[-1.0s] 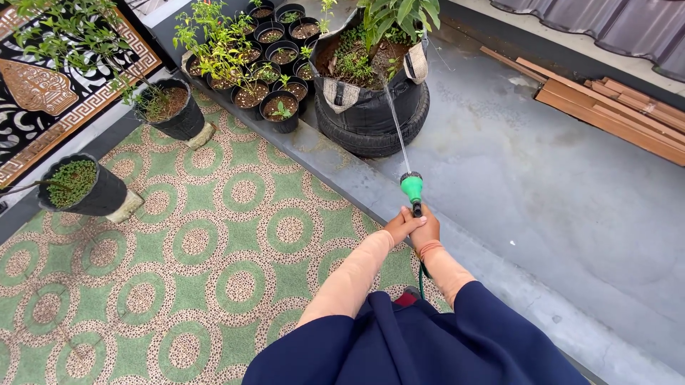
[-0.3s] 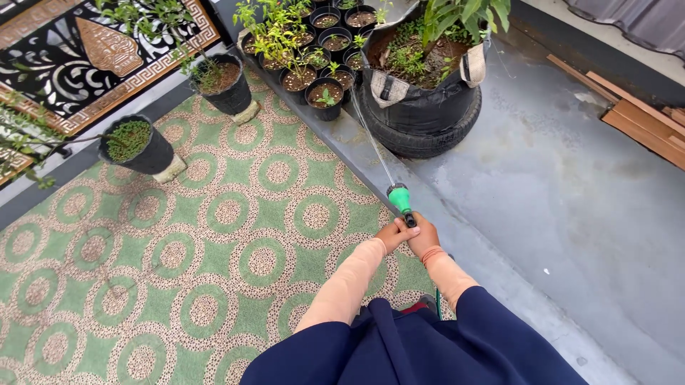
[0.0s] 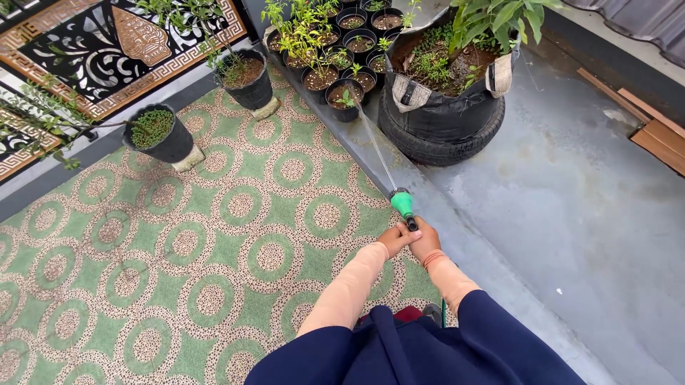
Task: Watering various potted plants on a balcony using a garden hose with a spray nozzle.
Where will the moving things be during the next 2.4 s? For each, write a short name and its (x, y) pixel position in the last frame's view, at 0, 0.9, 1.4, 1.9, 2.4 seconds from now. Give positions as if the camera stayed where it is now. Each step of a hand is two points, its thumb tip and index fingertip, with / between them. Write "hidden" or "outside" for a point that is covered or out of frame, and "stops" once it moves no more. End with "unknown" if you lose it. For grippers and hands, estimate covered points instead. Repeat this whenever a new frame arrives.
green hose spray nozzle: (402, 204) (386, 180) (395, 191) (398, 191) (386, 194)
left hand: (420, 233)/(416, 229) (401, 199)/(396, 196) (408, 203)/(401, 199) (414, 217)/(407, 209) (406, 219)/(398, 211)
right hand: (397, 223)/(407, 226) (384, 197)/(394, 200) (389, 208)/(398, 211) (394, 211)/(401, 209) (383, 215)/(391, 215)

